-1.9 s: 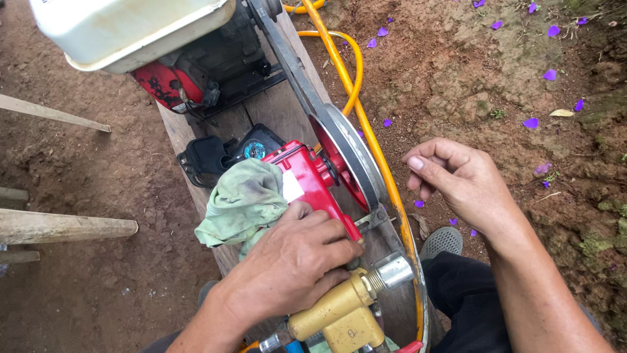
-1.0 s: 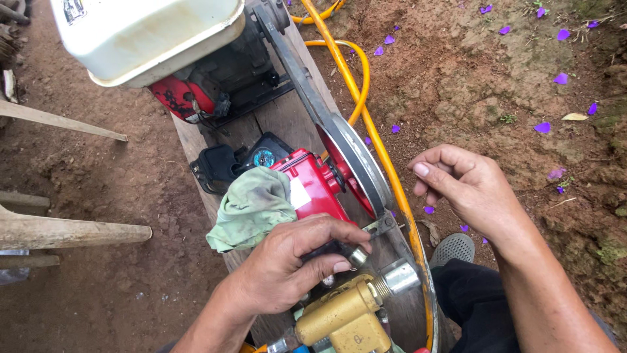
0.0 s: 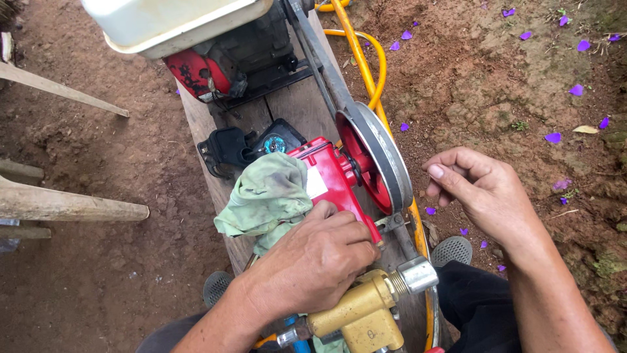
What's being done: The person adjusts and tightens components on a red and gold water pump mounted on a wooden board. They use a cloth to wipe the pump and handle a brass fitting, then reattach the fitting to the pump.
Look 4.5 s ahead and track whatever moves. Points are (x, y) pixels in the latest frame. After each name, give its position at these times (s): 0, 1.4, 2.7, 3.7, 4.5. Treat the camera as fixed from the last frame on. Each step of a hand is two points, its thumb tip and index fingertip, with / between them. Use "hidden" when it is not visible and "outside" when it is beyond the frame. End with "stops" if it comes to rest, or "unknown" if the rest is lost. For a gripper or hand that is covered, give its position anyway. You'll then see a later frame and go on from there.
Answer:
left hand: (358, 274)/(362, 267) (356, 270)/(370, 256) (353, 269)/(348, 255) (370, 272)/(371, 251) (358, 269)/(375, 260)
right hand: (436, 169)/(427, 170) (427, 182)/(419, 179) (420, 215)/(408, 209) (408, 220)/(401, 216) (403, 227)/(396, 221)

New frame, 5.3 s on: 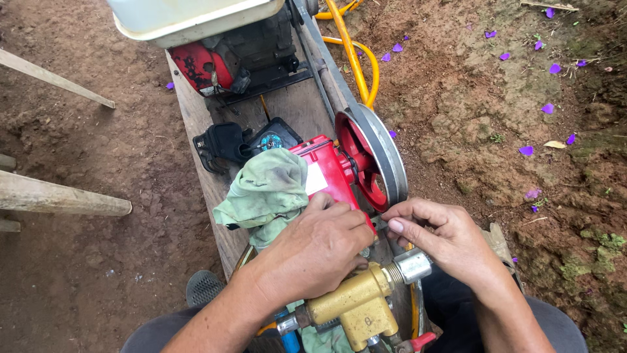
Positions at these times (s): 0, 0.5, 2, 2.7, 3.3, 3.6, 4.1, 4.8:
left hand: (360, 269)/(364, 247) (352, 262)/(364, 251) (355, 270)/(368, 249) (362, 271)/(366, 245) (361, 266)/(367, 246) (361, 270)/(365, 244) (342, 238)/(378, 221) (319, 218)/(333, 206)
right hand: (395, 226)/(386, 222) (395, 226)/(387, 221) (393, 228)/(387, 222) (390, 229)/(383, 223) (389, 228)/(384, 222) (389, 228)/(384, 222) (389, 226)/(384, 224) (360, 255)/(374, 236)

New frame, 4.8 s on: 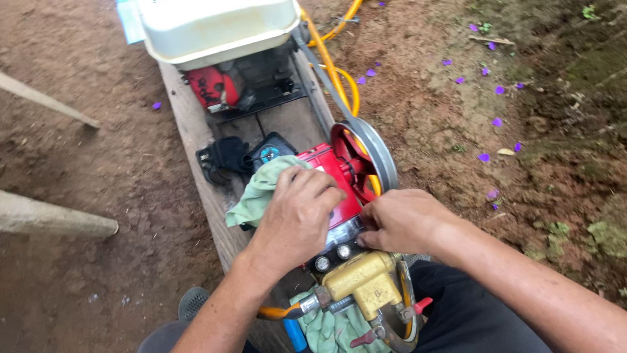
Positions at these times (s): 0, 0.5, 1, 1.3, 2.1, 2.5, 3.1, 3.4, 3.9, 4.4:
left hand: (327, 208)/(339, 196) (323, 206)/(332, 199) (322, 206)/(330, 199) (321, 208)/(326, 200) (321, 206)/(329, 199) (321, 207)/(327, 201) (322, 211)/(328, 205) stops
right hand: (361, 243)/(371, 227) (356, 237)/(373, 232) (356, 248)/(373, 228) (358, 246)/(379, 234) (358, 244)/(372, 230) (363, 248)/(380, 234) (366, 247)/(385, 235) (360, 242)/(386, 236) (364, 242)/(383, 232) (356, 240)/(376, 233)

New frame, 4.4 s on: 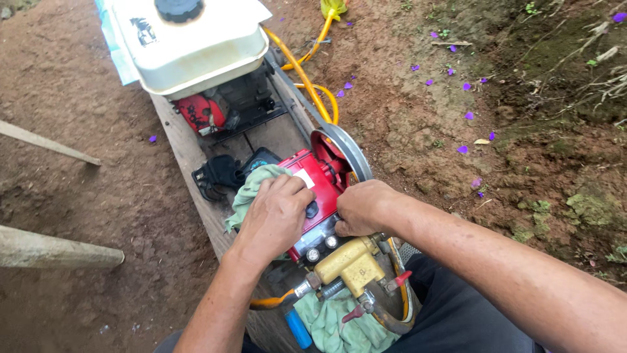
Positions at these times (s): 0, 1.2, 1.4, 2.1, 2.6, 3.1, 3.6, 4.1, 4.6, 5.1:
stained pale green cloth: (253, 192) (253, 193) (252, 194) (253, 194) (248, 192) (248, 181) (241, 187) stops
left hand: (303, 208)/(311, 199) (302, 210)/(311, 200) (302, 210)/(310, 201) (303, 211)/(310, 204) (298, 201)/(304, 196) (292, 202)/(301, 184) (262, 217)/(290, 182) (287, 221)/(304, 191) (274, 221)/(295, 196) (272, 220)/(292, 190)
right hand: (338, 230)/(356, 223) (341, 233)/(357, 221) (345, 238)/(359, 220) (346, 237)/(361, 223) (340, 231)/(359, 227) (339, 222)/(357, 223) (344, 220)/(351, 215) (346, 225)/(357, 217) (332, 219)/(345, 212) (328, 215)/(339, 209)

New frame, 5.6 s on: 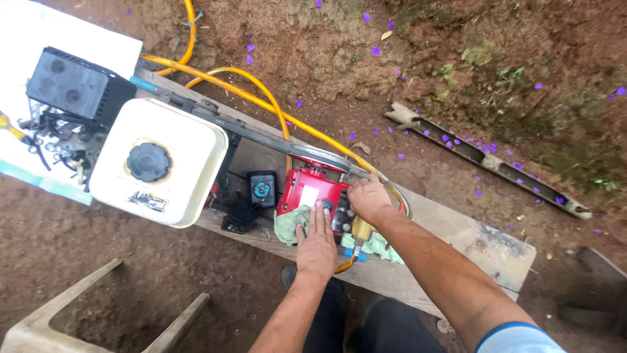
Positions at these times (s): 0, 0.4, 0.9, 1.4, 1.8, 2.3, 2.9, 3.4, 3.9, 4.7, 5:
left hand: (328, 237)/(324, 208) (328, 238)/(325, 207) (329, 241)/(329, 206) (345, 224)/(347, 209) (343, 213)/(347, 210) (343, 214)/(344, 207) (346, 211)/(347, 201) (344, 212)/(347, 202) (348, 215)/(348, 202) stops
right hand: (355, 201)/(357, 197) (353, 209)/(358, 195) (383, 226)/(386, 195) (381, 232)/(385, 199) (372, 224)/(379, 198) stops

